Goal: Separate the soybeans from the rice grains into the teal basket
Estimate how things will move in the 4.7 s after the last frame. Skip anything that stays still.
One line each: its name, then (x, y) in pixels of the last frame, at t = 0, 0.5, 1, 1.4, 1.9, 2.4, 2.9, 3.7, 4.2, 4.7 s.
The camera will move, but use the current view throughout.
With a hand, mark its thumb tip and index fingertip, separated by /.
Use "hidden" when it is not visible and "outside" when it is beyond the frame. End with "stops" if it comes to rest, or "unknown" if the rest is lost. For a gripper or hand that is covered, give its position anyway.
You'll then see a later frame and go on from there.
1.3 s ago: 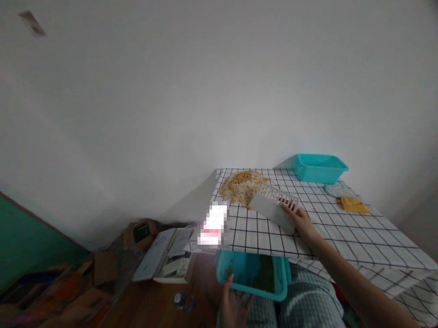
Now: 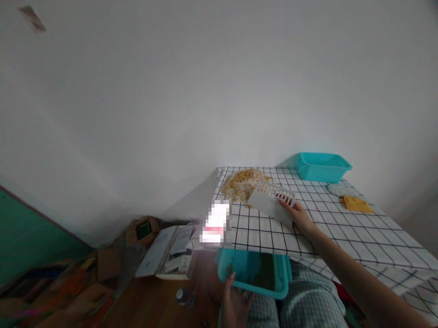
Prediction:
white slotted plastic scraper: (272, 203) (268, 202) (264, 201) (257, 200) (256, 207) (256, 217) (260, 237) (255, 210) (255, 227) (262, 245)
teal basket with soybeans: (255, 272) (254, 273) (253, 273) (252, 274) (252, 275) (242, 272) stops
left hand: (235, 274)/(234, 268) (235, 274)/(233, 269) (233, 277)/(231, 269) (231, 275)/(231, 269) (231, 274)/(231, 268) (221, 275)/(220, 269) stops
right hand: (281, 201)/(277, 198) (276, 199)/(273, 199) (272, 198)/(269, 198) (266, 198)/(261, 197) (265, 203)/(260, 201) (268, 214)/(261, 214) (271, 229)/(264, 230) (264, 208)/(259, 206) (265, 224)/(259, 220) (272, 239)/(264, 234)

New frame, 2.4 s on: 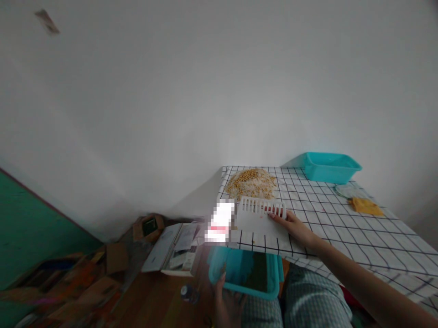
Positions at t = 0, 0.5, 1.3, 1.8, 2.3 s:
white slotted plastic scraper: (261, 217) (265, 237) (260, 210) (260, 227) (267, 245)
right hand: (273, 214)/(266, 214) (277, 230)/(269, 230) (269, 208)/(264, 206) (271, 225)/(264, 220) (278, 240)/(269, 234)

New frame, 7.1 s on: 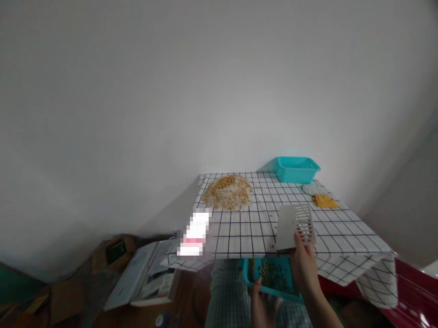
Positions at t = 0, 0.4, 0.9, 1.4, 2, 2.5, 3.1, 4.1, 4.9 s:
white slotted plastic scraper: (308, 211) (307, 211) (293, 216) (291, 241) (285, 207) (282, 237) (268, 226) (263, 204) (260, 207)
teal basket with soybeans: (274, 278) (280, 276) (278, 274) (273, 274) (271, 276) (270, 278) (259, 283) (248, 282) (248, 283)
left hand: (260, 277)/(261, 273) (258, 274)/(260, 270) (256, 270)/(257, 267) (253, 270)/(256, 267) (249, 270)/(252, 267) (247, 273)/(251, 270) (234, 283)/(238, 280) (224, 286)/(229, 282) (226, 287)/(226, 283)

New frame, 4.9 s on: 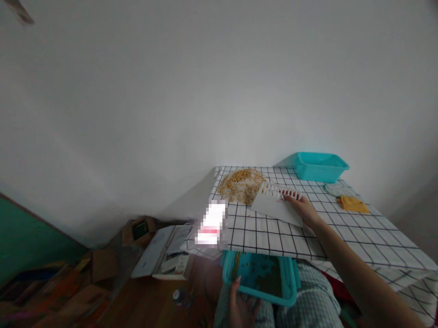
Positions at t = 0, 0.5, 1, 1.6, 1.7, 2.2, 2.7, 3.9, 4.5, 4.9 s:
white slotted plastic scraper: (277, 203) (261, 209) (261, 229) (289, 196) (289, 196) (263, 205) (270, 201) (272, 195) (271, 197) (270, 199)
teal basket with soybeans: (261, 277) (254, 275) (247, 274) (254, 273) (254, 274) (257, 276) stops
right hand: (284, 196)/(282, 195) (271, 202)/(265, 202) (268, 216)/(263, 219) (298, 190)/(296, 189) (297, 189)/(295, 189) (270, 196)/(266, 198) (276, 191)/(273, 192) (279, 187)/(277, 188) (278, 189)/(275, 190) (277, 190)/(275, 194)

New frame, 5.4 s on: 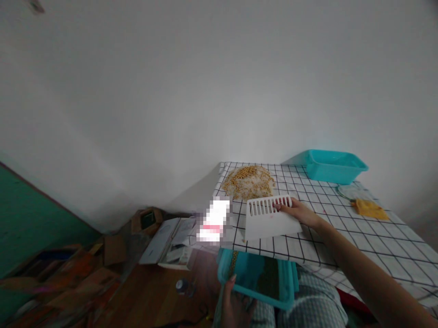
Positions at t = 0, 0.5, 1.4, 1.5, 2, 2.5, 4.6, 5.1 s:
white slotted plastic scraper: (271, 217) (273, 201) (293, 190) (297, 190) (291, 192) (293, 193) (282, 199) (289, 206)
right hand: (277, 206)/(272, 207) (283, 193)/(279, 195) (303, 182)/(302, 185) (306, 182)/(304, 184) (299, 183)/(296, 185) (303, 182)/(300, 184) (287, 200)/(295, 187) (296, 205)/(301, 192)

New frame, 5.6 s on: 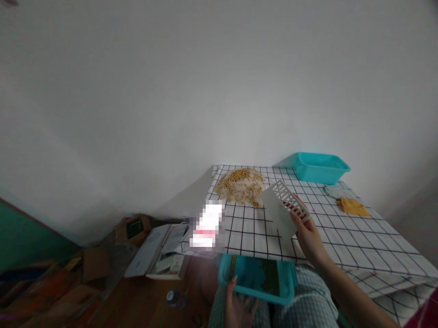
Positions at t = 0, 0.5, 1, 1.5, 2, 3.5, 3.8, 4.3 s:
white slotted plastic scraper: (284, 208) (287, 210) (304, 224) (329, 229) (295, 234) (282, 202) stops
teal basket with soybeans: (257, 278) (257, 278) (278, 279) (280, 280) (275, 280) (261, 280) stops
left hand: (234, 278)/(236, 273) (233, 277)/(236, 273) (252, 277)/(256, 274) (256, 275)/(259, 271) (248, 276)/(252, 272) (239, 280)/(241, 276) stops
right hand: (293, 212)/(295, 198) (295, 209)/(292, 196) (311, 226)/(313, 210) (339, 231)/(345, 218) (309, 236)/(308, 220) (294, 194)/(289, 196) stops

